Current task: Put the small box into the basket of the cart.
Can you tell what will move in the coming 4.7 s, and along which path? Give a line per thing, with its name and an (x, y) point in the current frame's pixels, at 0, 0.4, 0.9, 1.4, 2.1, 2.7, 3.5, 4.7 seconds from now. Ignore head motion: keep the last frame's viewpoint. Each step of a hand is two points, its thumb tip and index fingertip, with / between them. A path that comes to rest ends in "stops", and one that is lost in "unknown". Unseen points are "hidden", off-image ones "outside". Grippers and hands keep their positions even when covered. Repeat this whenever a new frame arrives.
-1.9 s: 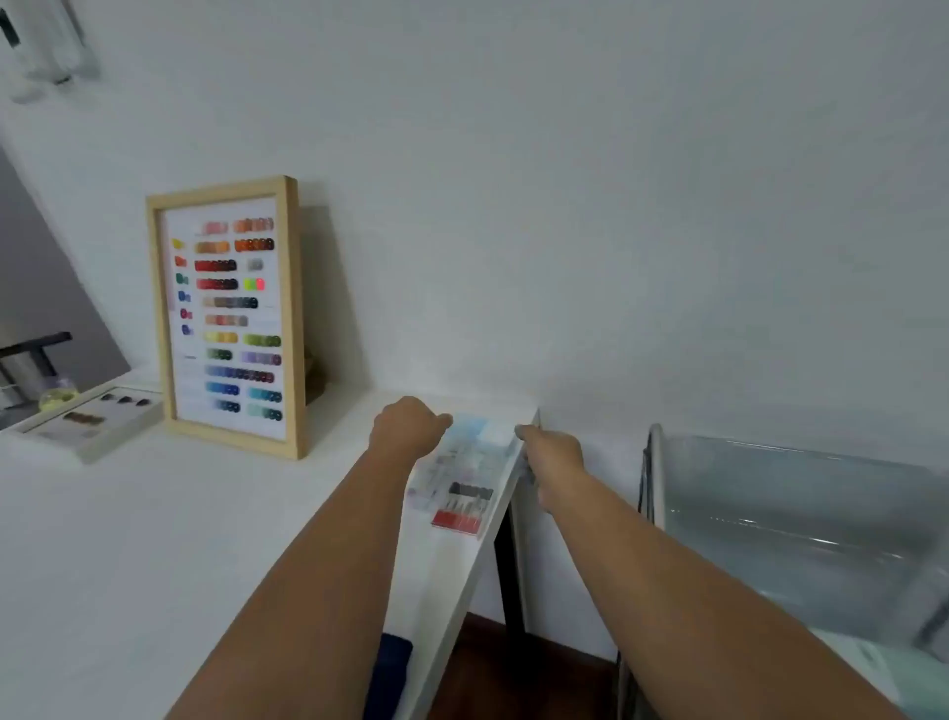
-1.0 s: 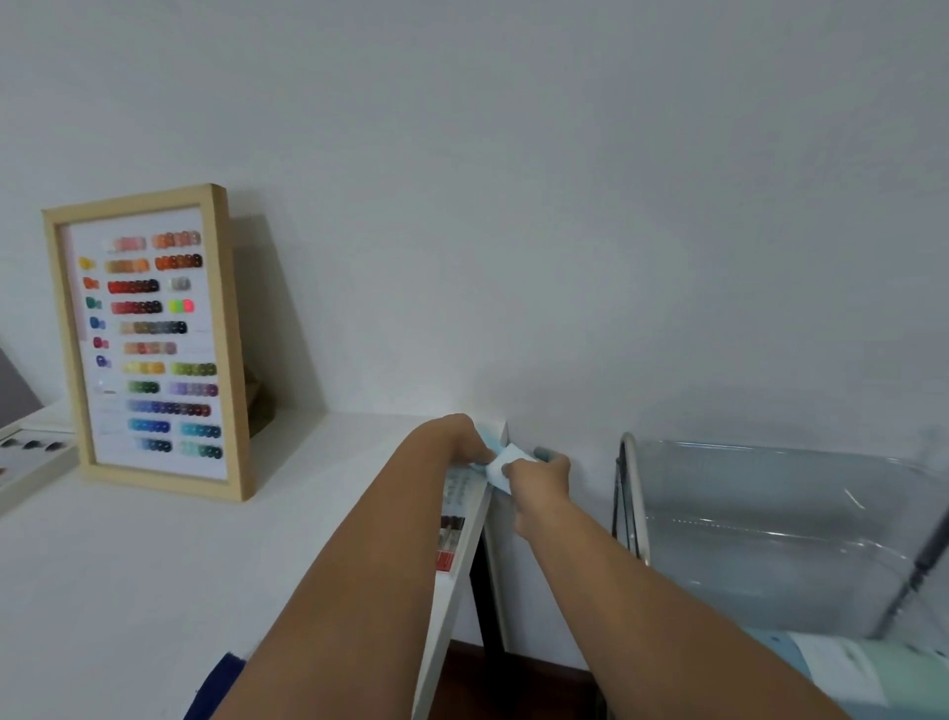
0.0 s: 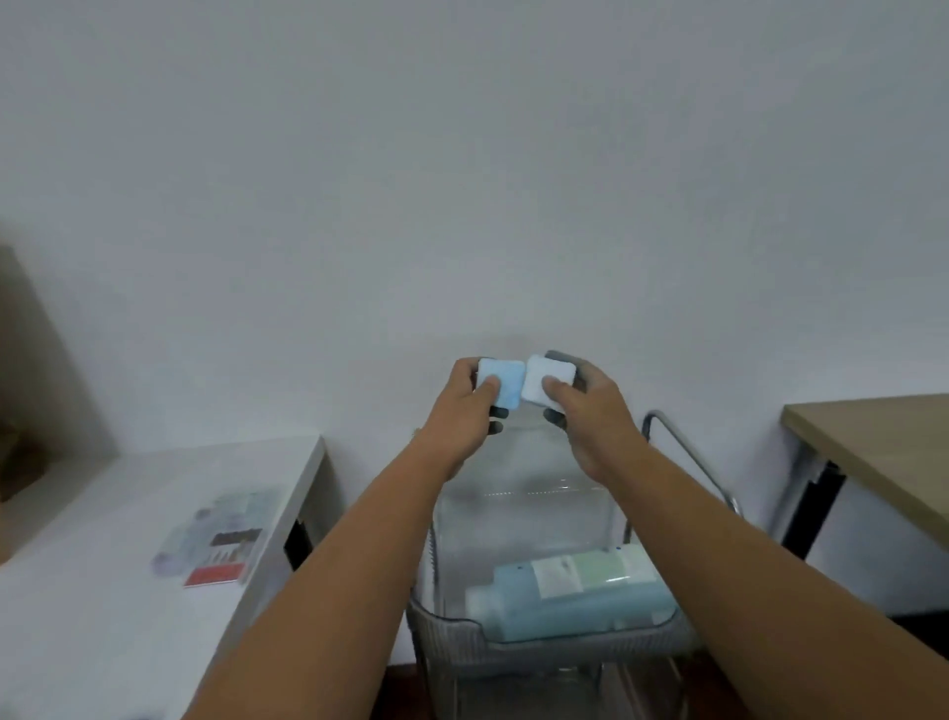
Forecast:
small light blue box: (501, 382) (547, 405) (560, 478) (580, 492) (584, 496) (583, 495) stops
small white box: (549, 382) (595, 405) (598, 491) (606, 496) (604, 501) (607, 498) stops
left hand: (488, 374)/(491, 365) (538, 400)/(533, 392) (547, 473)/(542, 474) (564, 491)/(553, 488) (559, 495)/(561, 493) (560, 497)/(560, 482) (512, 442)/(532, 438) (149, 521)/(145, 516)
right hand: (547, 381)/(546, 356) (594, 408)/(587, 385) (604, 485)/(608, 485) (610, 478)/(612, 474) (608, 486)/(602, 476) (603, 514)/(602, 491) (605, 454)/(587, 432) (281, 503)/(281, 494)

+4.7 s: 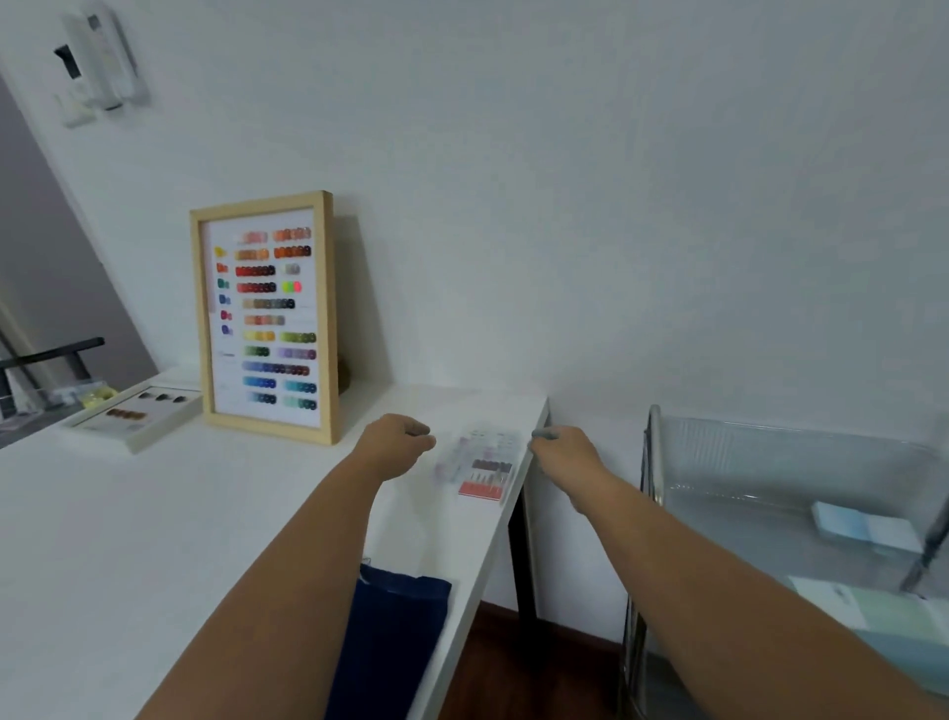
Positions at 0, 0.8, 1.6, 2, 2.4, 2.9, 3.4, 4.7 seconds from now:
small clear plastic box: (472, 444) (508, 419) (747, 422) (798, 487) (769, 507) (777, 524) (780, 520) (773, 515)
small clear plastic box: (506, 445) (539, 435) (858, 431) (904, 510) (820, 522) (818, 528) (819, 522) (805, 521)
left hand: (434, 437)/(427, 433) (511, 411)/(497, 404) (747, 422)/(725, 400) (790, 487)/(769, 456) (752, 510)/(753, 489) (779, 550)/(777, 507) (770, 533)/(771, 501) (454, 498)/(462, 443)
right hand: (533, 448)/(527, 440) (531, 437)/(540, 421) (850, 431)/(851, 403) (918, 507)/(907, 479) (816, 518)/(798, 500) (821, 550)/(799, 515) (814, 541)/(801, 507) (491, 509)/(496, 465)

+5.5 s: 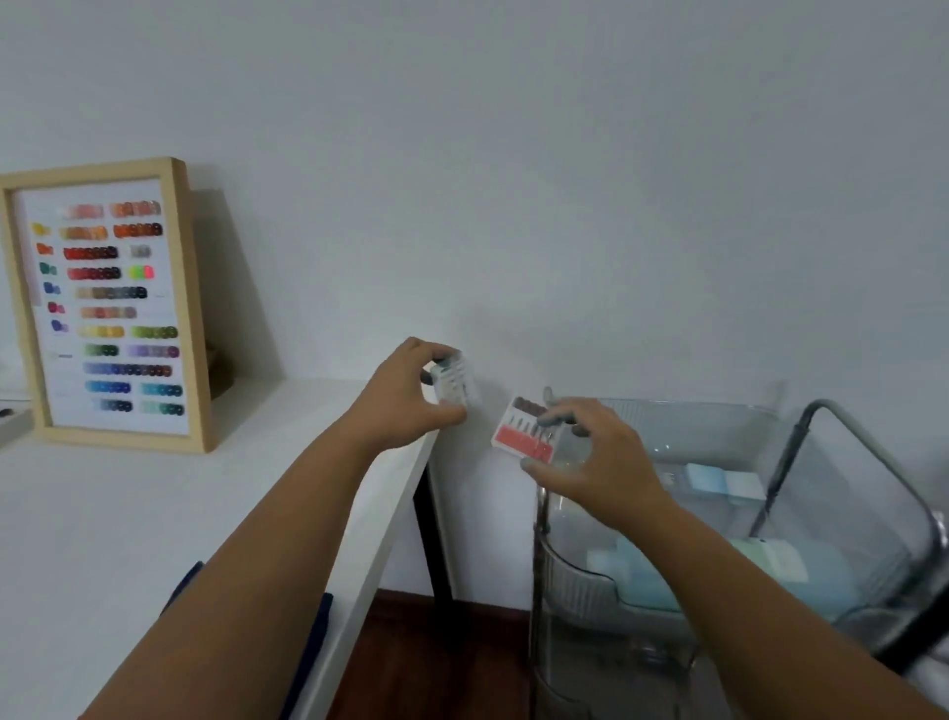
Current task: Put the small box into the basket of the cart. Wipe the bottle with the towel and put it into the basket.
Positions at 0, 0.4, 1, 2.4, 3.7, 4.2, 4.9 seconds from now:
small clear plastic case: (448, 382) (633, 436) (626, 480) (633, 468) (592, 479) stops
small box with red and black label: (528, 430) (704, 447) (663, 477) stops
dark blue towel: (308, 638) (308, 638) hidden hidden (217, 718) (381, 680) (945, 605)
left hand: (466, 412)/(459, 355) (635, 455)/(623, 406) (622, 492)/(621, 456) (640, 466)/(634, 438) (208, 602)/(190, 597) (349, 521)/(348, 487) (633, 547)/(623, 500)
right hand: (524, 470)/(540, 428) (685, 459)/(708, 446) (659, 492)/(673, 469) (689, 452)/(681, 437) (288, 641)/(315, 597) (460, 582)/(468, 546) (832, 451)/(840, 460)

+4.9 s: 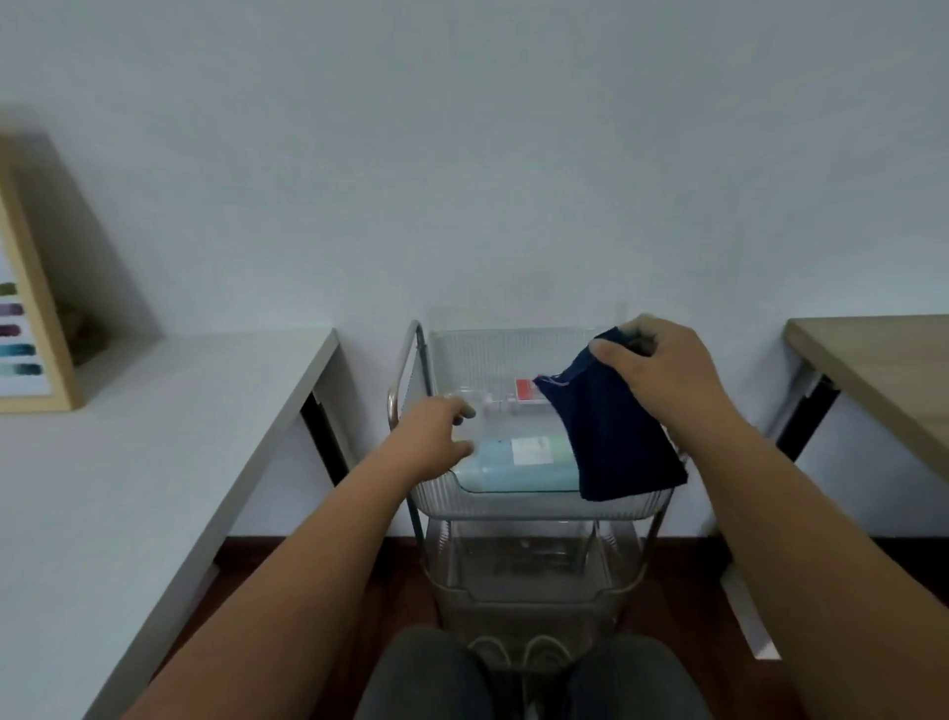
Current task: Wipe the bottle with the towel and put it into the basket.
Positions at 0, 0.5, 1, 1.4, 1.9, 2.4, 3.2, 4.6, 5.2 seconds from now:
dark blue towel: (614, 426) (637, 416) (547, 415) (553, 396) (575, 400) (549, 409) (548, 418) (552, 412) (549, 408)
plastic bottle of blue liquid: (526, 462) (544, 463) (513, 383) (517, 402) (530, 407) (517, 410) (514, 413) (515, 411) (502, 407)
left hand: (476, 445)/(472, 410) (469, 487)/(448, 455) (512, 384)/(502, 350) (531, 344)/(514, 307) (536, 347)/(536, 309) (518, 342)/(527, 307) (515, 341)/(518, 315) (511, 347)/(509, 322) (488, 332)/(498, 324)
right hand: (594, 339)/(599, 344) (620, 341)/(633, 341) (551, 366)/(553, 339) (558, 364)/(553, 327) (534, 329)/(531, 327) (546, 344)/(540, 328) (538, 356)/(545, 345) (523, 340)/(523, 331) (525, 338)/(527, 331)

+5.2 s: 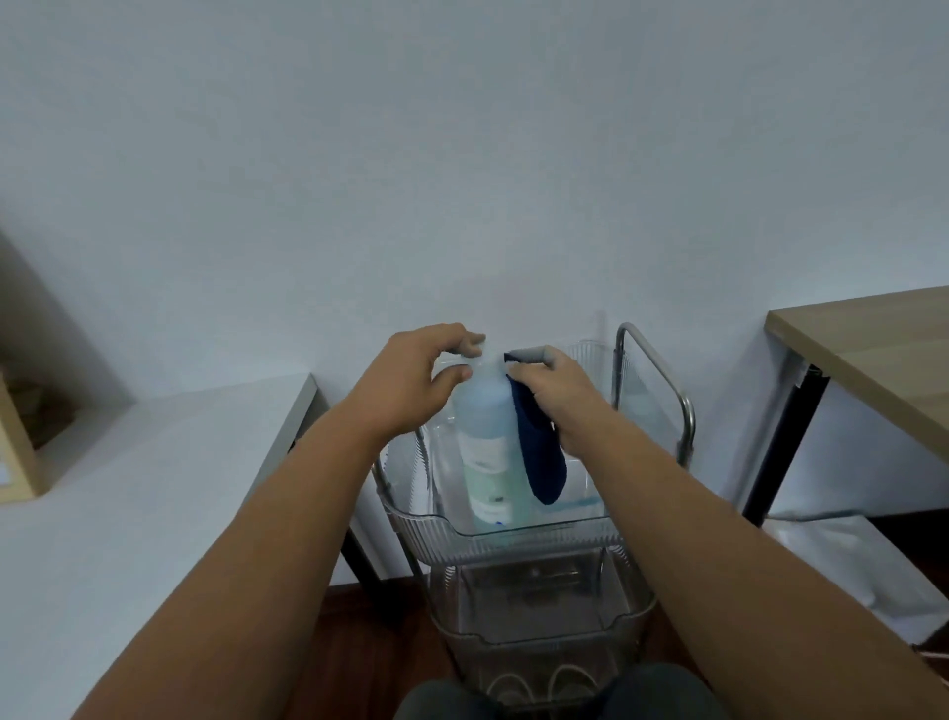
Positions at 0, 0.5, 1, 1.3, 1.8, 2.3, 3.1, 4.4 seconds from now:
dark blue towel: (538, 438) (532, 439) (504, 446) (509, 442) (508, 451) (510, 435) (579, 419) (516, 473)
plastic bottle of blue liquid: (488, 445) (492, 443) (471, 439) (467, 444) (464, 447) (463, 442) (475, 458) (475, 458)
left hand: (465, 368)/(474, 359) (486, 374)/(463, 361) (456, 372)/(463, 343) (461, 379)/(452, 351) (464, 378)/(456, 351) (469, 379)/(440, 361) (541, 305)/(551, 305) (451, 401)/(435, 394)
right hand: (504, 368)/(506, 360) (495, 363)/(486, 353) (493, 381)/(498, 365) (482, 363)/(476, 352) (487, 385)/(496, 367) (504, 374)/(510, 357) (583, 311)/(562, 268) (476, 372)/(479, 365)

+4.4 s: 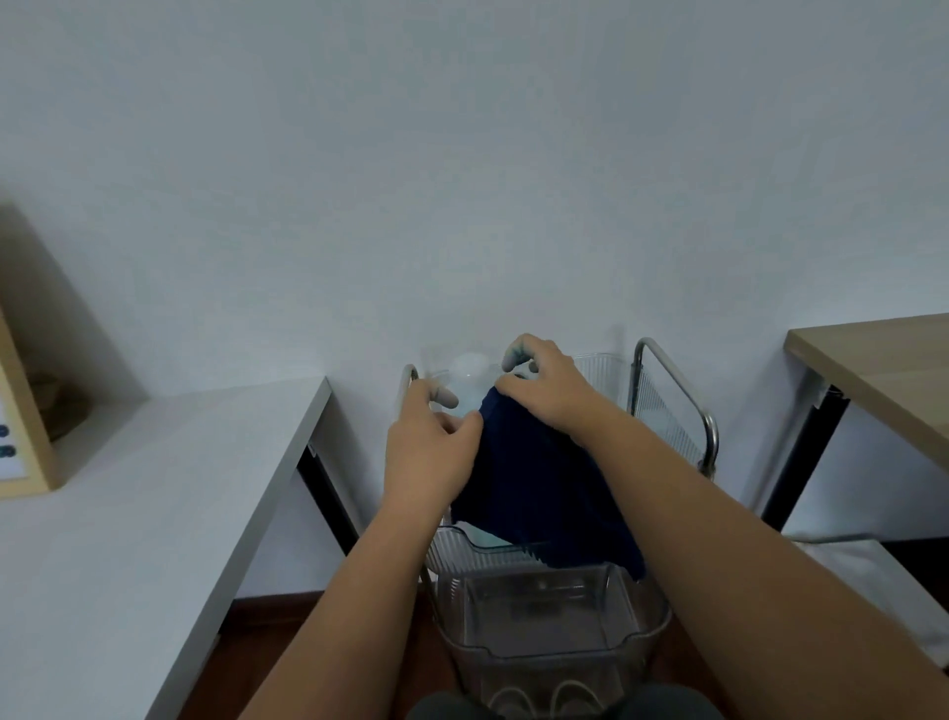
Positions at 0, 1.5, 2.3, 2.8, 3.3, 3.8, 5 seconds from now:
dark blue towel: (537, 487) (529, 490) (510, 496) (529, 501) (533, 496) (534, 501) (537, 503)
plastic bottle of blue liquid: (469, 395) (469, 395) (459, 434) (469, 437) (476, 442) (473, 447) (473, 450)
left hand: (474, 412)/(458, 404) (490, 380)/(460, 316) (486, 380)/(462, 356) (492, 383)/(474, 367) (490, 407)/(476, 370) (499, 417)/(461, 352) (505, 429)/(469, 382)
right hand: (497, 383)/(501, 376) (509, 388)/(533, 365) (490, 416)/(492, 398) (505, 420)/(499, 410) (515, 413)/(503, 402) (513, 420)/(503, 401) (515, 416)/(502, 394)

